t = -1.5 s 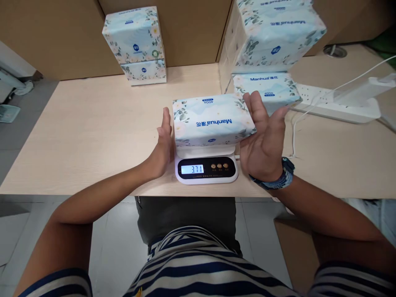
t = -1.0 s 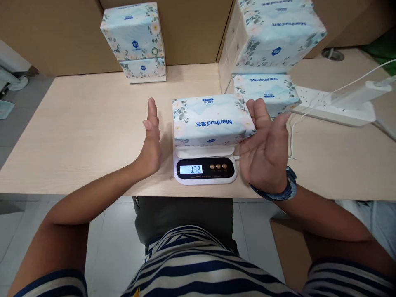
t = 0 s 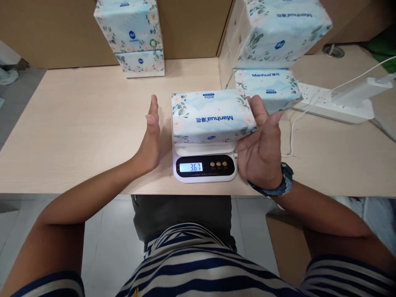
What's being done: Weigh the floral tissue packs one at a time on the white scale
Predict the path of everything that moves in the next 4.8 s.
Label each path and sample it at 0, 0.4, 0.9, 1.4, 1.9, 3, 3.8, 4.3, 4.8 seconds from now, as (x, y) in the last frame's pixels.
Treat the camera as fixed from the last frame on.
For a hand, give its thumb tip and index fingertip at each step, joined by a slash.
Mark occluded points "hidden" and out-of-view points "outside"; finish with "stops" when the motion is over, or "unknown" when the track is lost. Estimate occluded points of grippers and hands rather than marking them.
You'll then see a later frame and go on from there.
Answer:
floral tissue pack: (212, 116) (212, 116) (212, 116) (212, 116) (195, 110) (133, 84) (135, 75) stops
floral tissue pack: (268, 87) (268, 87) (268, 87) (268, 87) (268, 87) (268, 87) (268, 87) (324, 57) outside
left hand: (148, 114)/(156, 91) (151, 114)/(165, 94) (147, 118)/(155, 91) (143, 119)/(148, 89) (153, 146)/(140, 82) (128, 95)/(106, 84) (138, 96)/(99, 62) unknown
right hand: (275, 110)/(245, 91) (301, 96)/(260, 79) (283, 105)/(260, 84) (272, 107)/(251, 88) (221, 140)/(245, 88) (142, 93)/(141, 73) (334, 53)/outside unknown

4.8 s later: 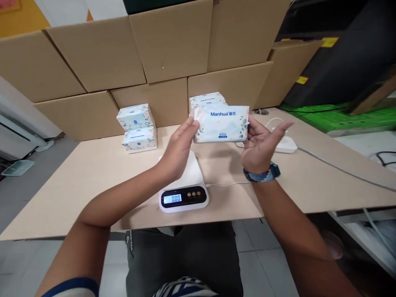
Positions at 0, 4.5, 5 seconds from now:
floral tissue pack: (221, 124) (184, 160) (184, 160)
right hand: (287, 122)/(239, 112) (209, 155)/(201, 142) (207, 153)/(200, 143)

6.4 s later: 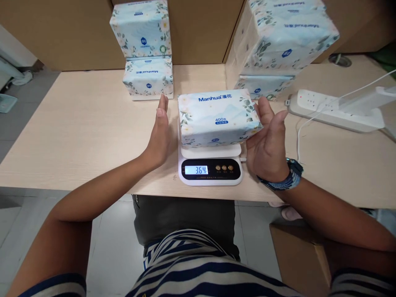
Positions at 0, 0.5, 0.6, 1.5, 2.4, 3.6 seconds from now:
left hand: (155, 105)/(167, 89) (154, 105)/(169, 91) (154, 105)/(168, 88) (156, 107)/(171, 90) (159, 108)/(173, 92) (140, 100)/(149, 76)
right hand: (286, 114)/(255, 91) (285, 113)/(256, 93) (287, 113)/(256, 91) (279, 113)/(252, 94) (277, 114)/(252, 92) (291, 108)/(260, 93)

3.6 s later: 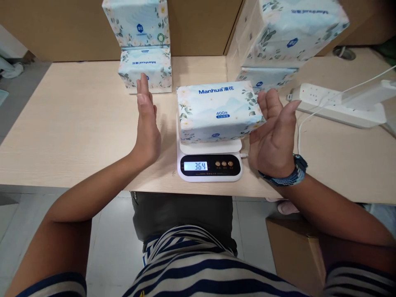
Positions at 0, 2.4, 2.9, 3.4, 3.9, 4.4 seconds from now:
floral tissue pack: (298, 30) (298, 30) (298, 30) (274, 36) (209, 107) (211, 111)
left hand: (135, 93)/(145, 68) (83, 55)/(111, 61) (253, 10)/(221, 24) outside (133, 77)/(157, 76) (147, 94)/(168, 77)
right hand: (294, 102)/(262, 86) (149, 60)/(174, 26) outside outside/(308, 24) (271, 120)/(251, 92) (270, 121)/(273, 81)

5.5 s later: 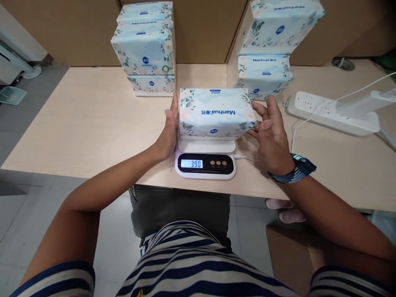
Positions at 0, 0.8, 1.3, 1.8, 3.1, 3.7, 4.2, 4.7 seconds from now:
floral tissue pack: (216, 113) (215, 112) (215, 112) (195, 95) (143, 100) stops
floral tissue pack: (264, 76) (264, 76) (264, 76) (264, 76) (272, 59) (212, 121) (212, 111) (212, 111)
left hand: (163, 101)/(178, 86) (158, 96)/(172, 85) (146, 107)/(156, 79) (122, 102)/(154, 69) unknown
right hand: (263, 123)/(265, 90) (275, 118)/(277, 87) (299, 110)/(339, 70) (268, 114)/(236, 71) outside/(297, 52) (326, 94)/(246, 98) (300, 99)/(247, 90) (294, 103)/(263, 94)

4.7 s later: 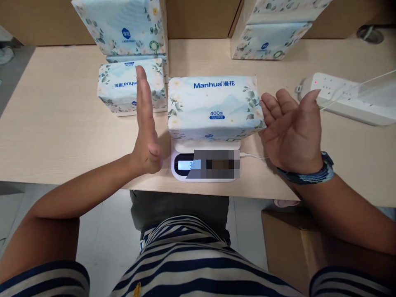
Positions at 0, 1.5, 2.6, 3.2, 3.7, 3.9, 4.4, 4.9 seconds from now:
floral tissue pack: (214, 108) (32, 10) (105, 41) stops
floral tissue pack: (286, 8) (286, 8) (286, 8) outside hidden (216, 113) (210, 109) (216, 108)
right hand: (316, 90)/(272, 78) (142, 61)/outside unknown

